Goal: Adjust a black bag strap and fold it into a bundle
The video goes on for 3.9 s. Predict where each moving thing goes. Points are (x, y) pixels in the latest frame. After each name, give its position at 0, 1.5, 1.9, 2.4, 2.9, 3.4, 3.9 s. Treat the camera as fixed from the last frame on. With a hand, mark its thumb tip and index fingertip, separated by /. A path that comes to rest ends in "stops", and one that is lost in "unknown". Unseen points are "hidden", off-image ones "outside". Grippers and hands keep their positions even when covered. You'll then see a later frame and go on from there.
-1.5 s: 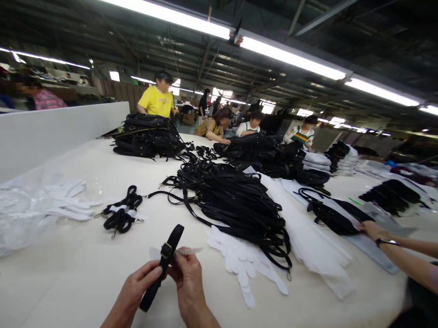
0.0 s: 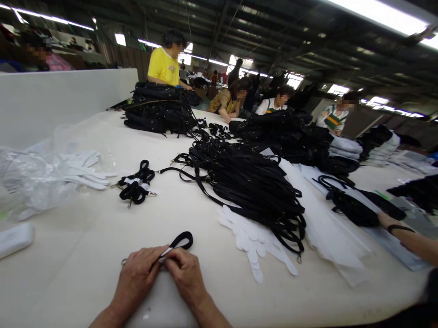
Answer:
black bag strap: (168, 251) (162, 251) (161, 253) (160, 255) (157, 257) (160, 253) (163, 250)
right hand: (168, 260)/(163, 259) (171, 250)/(169, 248) (169, 247)/(166, 246) (171, 245)/(166, 226) (166, 250)/(161, 243) (166, 243)/(163, 245) (171, 249)/(169, 251)

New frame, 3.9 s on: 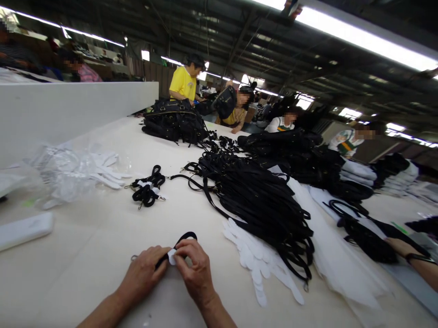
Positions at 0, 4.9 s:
black bag strap: (170, 254) (139, 182)
left hand: (166, 259)/(173, 251) (199, 224)/(201, 203)
right hand: (179, 254)/(177, 256) (377, 190)/(360, 187)

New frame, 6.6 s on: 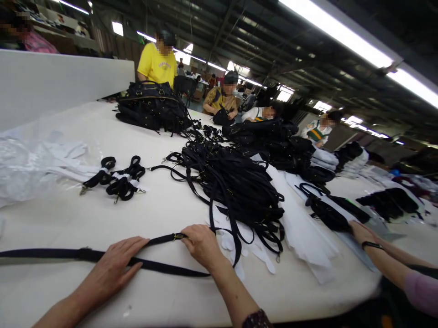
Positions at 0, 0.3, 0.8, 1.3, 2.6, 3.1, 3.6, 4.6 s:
black bag strap: (133, 261) (133, 259) (140, 259) (131, 259) (154, 248) (156, 240) (161, 205) (164, 250)
left hand: (139, 261)/(148, 240) (137, 256)/(143, 241) (133, 259)/(139, 250) (121, 261)/(132, 238) (130, 251)/(141, 241) (88, 243)/(94, 243) (109, 227)/(120, 220) (164, 257)/(163, 262)
right hand: (184, 239)/(183, 236) (181, 237)/(181, 240) (256, 245)/(256, 248) (228, 265)/(225, 254) (230, 258)/(224, 258) (233, 251)/(228, 250) (188, 258)/(180, 250) (194, 257)/(191, 238)

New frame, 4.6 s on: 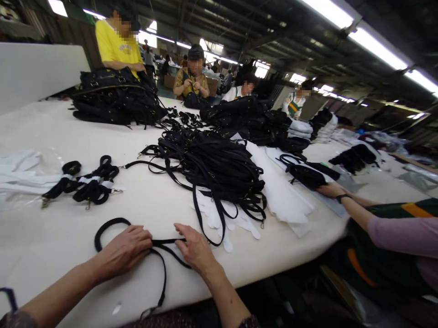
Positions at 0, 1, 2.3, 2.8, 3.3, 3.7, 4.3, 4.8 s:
black bag strap: (147, 242) (139, 261) (126, 268) (127, 267) (128, 265) (130, 262) (142, 262) (138, 265)
left hand: (148, 248)/(148, 253) (140, 265)/(147, 258) (113, 272)/(128, 263) (117, 274)/(127, 262) (122, 271)/(128, 260) (100, 277)/(109, 265) (138, 268)/(145, 259) (140, 266)/(146, 263)
right hand: (180, 241)/(175, 225) (188, 252)/(186, 258) (171, 250)/(164, 252) (189, 248)/(188, 238) (192, 244)/(188, 242) (199, 238)/(192, 238) (199, 239)/(193, 239) (187, 252)/(189, 256)

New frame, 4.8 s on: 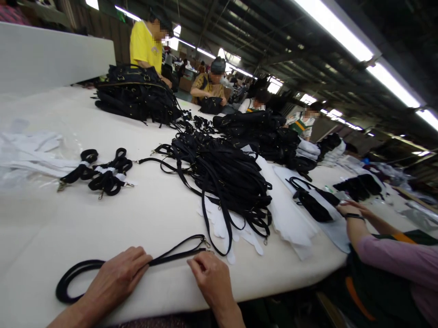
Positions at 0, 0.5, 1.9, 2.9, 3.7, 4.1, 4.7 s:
black bag strap: (144, 263) (137, 262) (140, 262) (125, 275) (128, 264) (130, 263) (131, 261)
left hand: (146, 265)/(151, 262) (156, 275)/(160, 276) (133, 270)/(143, 256) (115, 297)/(126, 259) (103, 280)/(108, 279) (105, 278)/(111, 276) (110, 275)/(116, 271)
right hand: (194, 258)/(195, 263) (164, 255)/(163, 251) (143, 266)/(144, 259) (146, 263)/(143, 258) (147, 264)/(146, 263) (150, 269)/(147, 261) (159, 265)/(145, 257)

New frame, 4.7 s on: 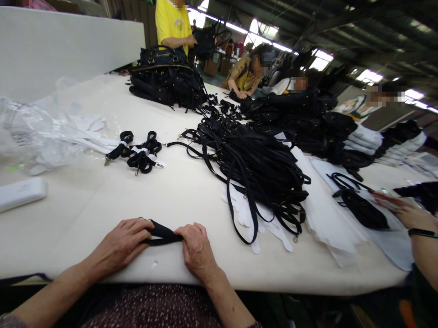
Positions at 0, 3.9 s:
right hand: (187, 242)/(175, 233) (234, 211)/(227, 200)

